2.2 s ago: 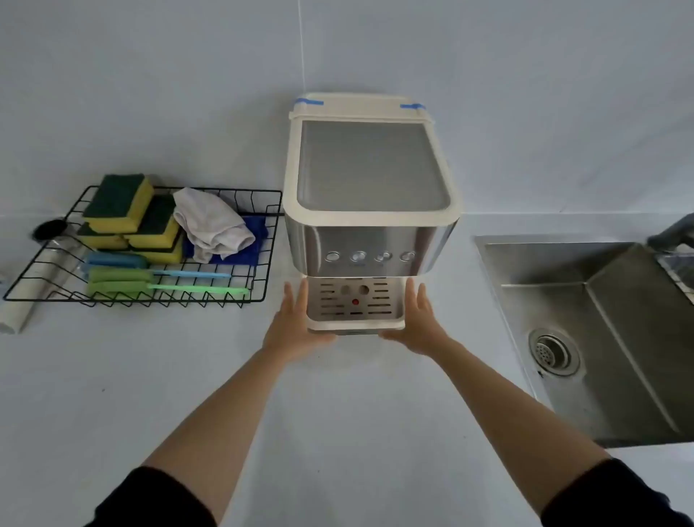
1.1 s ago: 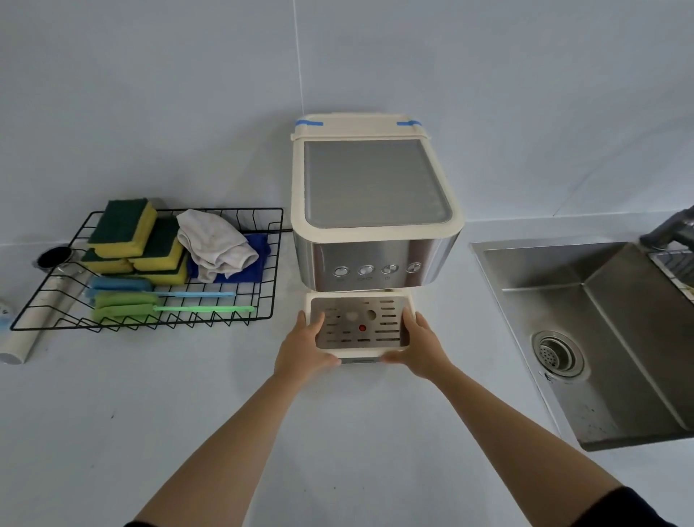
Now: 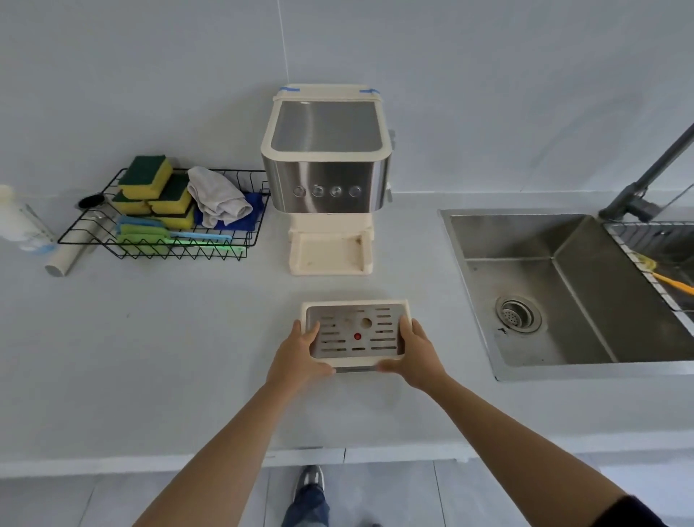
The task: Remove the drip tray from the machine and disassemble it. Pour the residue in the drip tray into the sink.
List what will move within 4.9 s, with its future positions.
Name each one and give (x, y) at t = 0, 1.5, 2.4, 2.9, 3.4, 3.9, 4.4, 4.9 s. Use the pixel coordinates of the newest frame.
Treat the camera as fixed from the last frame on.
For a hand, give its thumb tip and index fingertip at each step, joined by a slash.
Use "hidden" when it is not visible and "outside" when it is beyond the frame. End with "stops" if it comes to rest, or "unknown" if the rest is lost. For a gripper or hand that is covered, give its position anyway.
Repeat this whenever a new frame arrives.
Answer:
cream drip tray with red float: (356, 336) (365, 359) stops
slotted metal drip grate: (356, 330) (364, 352) (397, 305) (421, 290) (417, 295) stops
left hand: (335, 370)/(314, 318) (363, 383)/(357, 338) (395, 328)/(390, 295) (418, 307)/(409, 284) (413, 310)/(407, 292) (409, 301)/(402, 266) (366, 304)/(353, 260) (351, 371)/(323, 313)
right hand: (373, 363)/(393, 315) (374, 379)/(369, 339) (405, 331)/(406, 303) (428, 310)/(428, 288) (423, 312)/(423, 291) (421, 307)/(424, 271) (395, 316)/(411, 269) (377, 370)/(407, 315)

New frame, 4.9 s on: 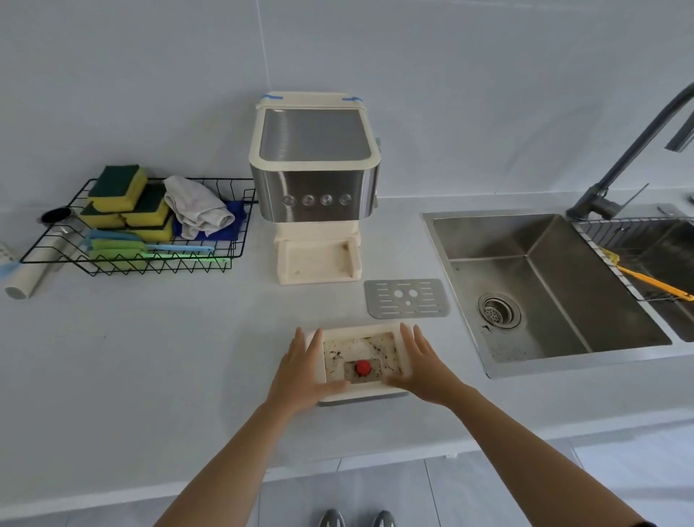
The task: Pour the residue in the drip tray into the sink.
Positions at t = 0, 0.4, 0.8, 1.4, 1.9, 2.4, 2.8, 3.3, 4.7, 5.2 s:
cream drip tray with red float: (362, 364) (361, 362) (364, 349) (417, 303) (499, 272) (543, 256) (544, 257) (536, 254) (541, 243) (532, 271)
left hand: (351, 381)/(318, 324) (352, 402)/(311, 333) (352, 387)/(316, 319) (406, 328)/(373, 263) (501, 292)/(461, 242) (554, 271)/(509, 227) (553, 263)/(512, 225) (543, 247)/(506, 225) (542, 207)/(500, 219) (534, 238)/(493, 249)
right hand: (377, 378)/(402, 320) (377, 396)/(403, 328) (379, 382)/(398, 330) (429, 330)/(458, 286) (521, 293)/(535, 259) (571, 271)/(573, 246) (572, 267)/(575, 256) (562, 256)/(568, 269) (575, 231)/(580, 250) (560, 257)/(578, 271)

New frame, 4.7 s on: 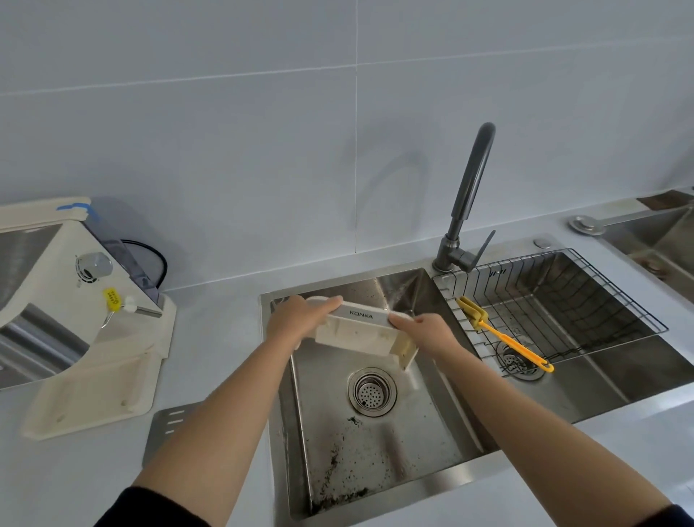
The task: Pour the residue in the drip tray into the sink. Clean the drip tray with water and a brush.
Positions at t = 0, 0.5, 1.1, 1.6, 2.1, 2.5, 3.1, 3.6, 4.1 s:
cream drip tray with red float: (362, 331) (361, 365) (364, 361) (366, 357) (363, 316) (379, 303) (416, 295) (413, 288) (412, 284)
left hand: (340, 296)/(311, 309) (342, 332)/(312, 344) (342, 330)/(314, 343) (345, 333)/(316, 341) (338, 329)/(312, 284) (337, 286)/(312, 286) (379, 294)/(378, 298) (374, 288)/(378, 290) (373, 284)/(375, 285)
right hand: (386, 317)/(397, 339) (385, 346)/(402, 364) (390, 335)/(410, 355) (395, 339)/(408, 359) (406, 322)/(401, 334) (421, 304)/(419, 308) (475, 260)/(466, 274) (479, 230)/(475, 244) (487, 243)/(488, 246)

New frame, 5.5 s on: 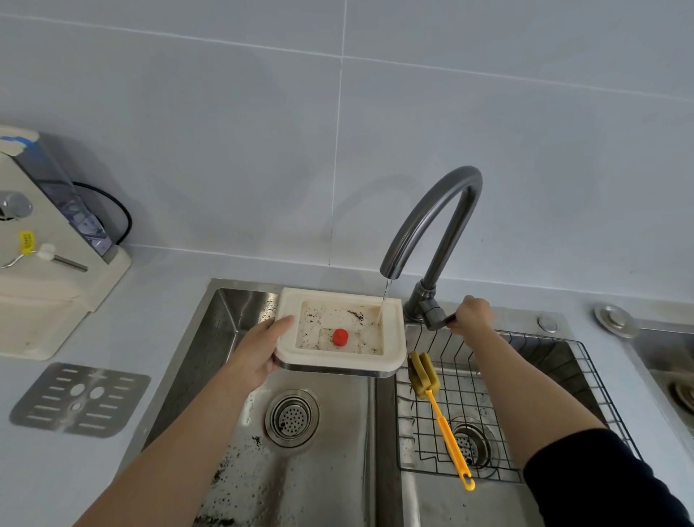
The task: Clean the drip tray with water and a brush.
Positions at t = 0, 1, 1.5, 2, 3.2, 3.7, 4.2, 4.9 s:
cream drip tray with red float: (340, 332) (335, 351) (338, 357) (333, 355) (370, 358) (390, 357) (389, 344) (353, 322)
sponge brush with orange handle: (439, 417) (439, 417) (462, 393) (428, 371) (449, 383) (446, 377) (423, 354) (378, 340)
left hand: (295, 319)/(299, 321) (287, 337)/(294, 337) (289, 343)/(296, 344) (284, 341)/(288, 340) (322, 345)/(328, 337) (343, 341)/(349, 333) (344, 321)/(351, 312) (308, 295)/(317, 288)
right hand: (459, 314)/(458, 317) (442, 431)/(439, 432) (470, 416)/(464, 413) (439, 388)/(429, 376) (474, 404)/(445, 361) (475, 401)/(444, 353) (438, 364)/(416, 332) (394, 347)/(370, 326)

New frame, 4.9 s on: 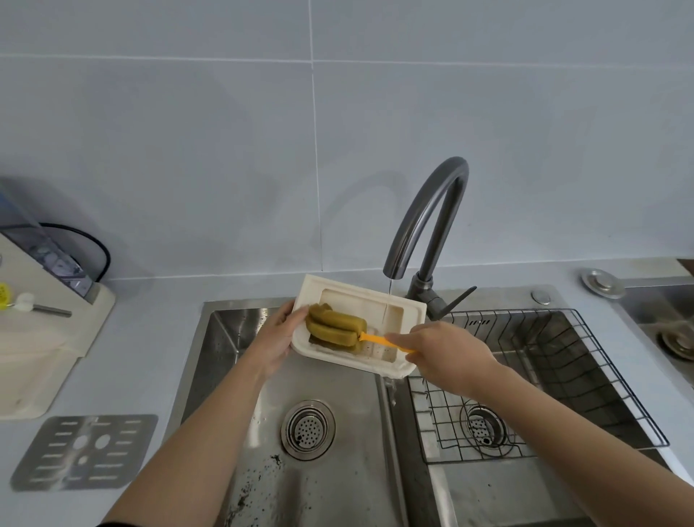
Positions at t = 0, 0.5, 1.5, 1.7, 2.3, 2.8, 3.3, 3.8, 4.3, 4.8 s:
cream drip tray with red float: (359, 326) (344, 321) (330, 325) (330, 324) (354, 344) (399, 353) (406, 358) (391, 336) (364, 333) (337, 336)
sponge brush with orange handle: (389, 342) (381, 337) (419, 353) (422, 353) (440, 355) (453, 361) (435, 354) (423, 360) (420, 354) (429, 364)
left hand: (310, 307)/(317, 298) (298, 298)/(300, 286) (288, 304)/(289, 293) (289, 304)/(289, 292) (307, 336)/(311, 335) (350, 349)/(355, 347) (360, 342)/(362, 341) (341, 322)/(349, 319) (320, 313)/(321, 300) (297, 312)/(298, 303)
right hand: (405, 346)/(378, 328) (404, 337)/(371, 323) (447, 353)/(408, 338) (442, 355)/(417, 346) (454, 361)/(441, 373) (468, 371)/(443, 353) (453, 363)/(426, 343) (440, 363)/(408, 346) (444, 352)/(407, 336) (454, 361)/(415, 350)

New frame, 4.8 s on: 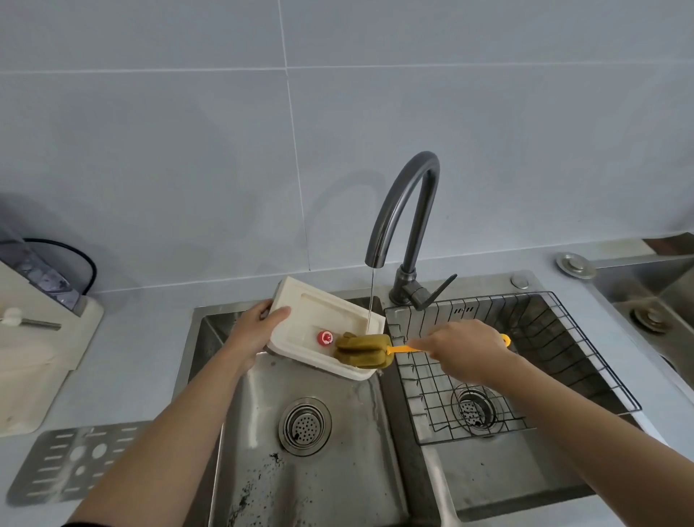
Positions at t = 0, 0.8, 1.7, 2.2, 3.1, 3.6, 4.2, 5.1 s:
cream drip tray with red float: (326, 329) (357, 362) (339, 313) (336, 306) (347, 319) (396, 325) (416, 327) (347, 310)
sponge brush with orange handle: (415, 348) (418, 339) (428, 330) (417, 341) (435, 332) (439, 328) (450, 337) (413, 338)
left hand: (287, 308)/(287, 300) (329, 318)/(329, 323) (305, 298)/(304, 286) (306, 293)/(300, 278) (306, 306)/(306, 300) (348, 312)/(349, 303) (372, 311)/(374, 304) (305, 293)/(303, 281)
right hand: (438, 343)/(401, 336) (436, 338)/(408, 327) (442, 331)/(428, 330) (437, 343)/(425, 353) (447, 333)/(431, 339) (453, 333)/(428, 316) (461, 340)/(434, 322) (430, 339)/(408, 333)

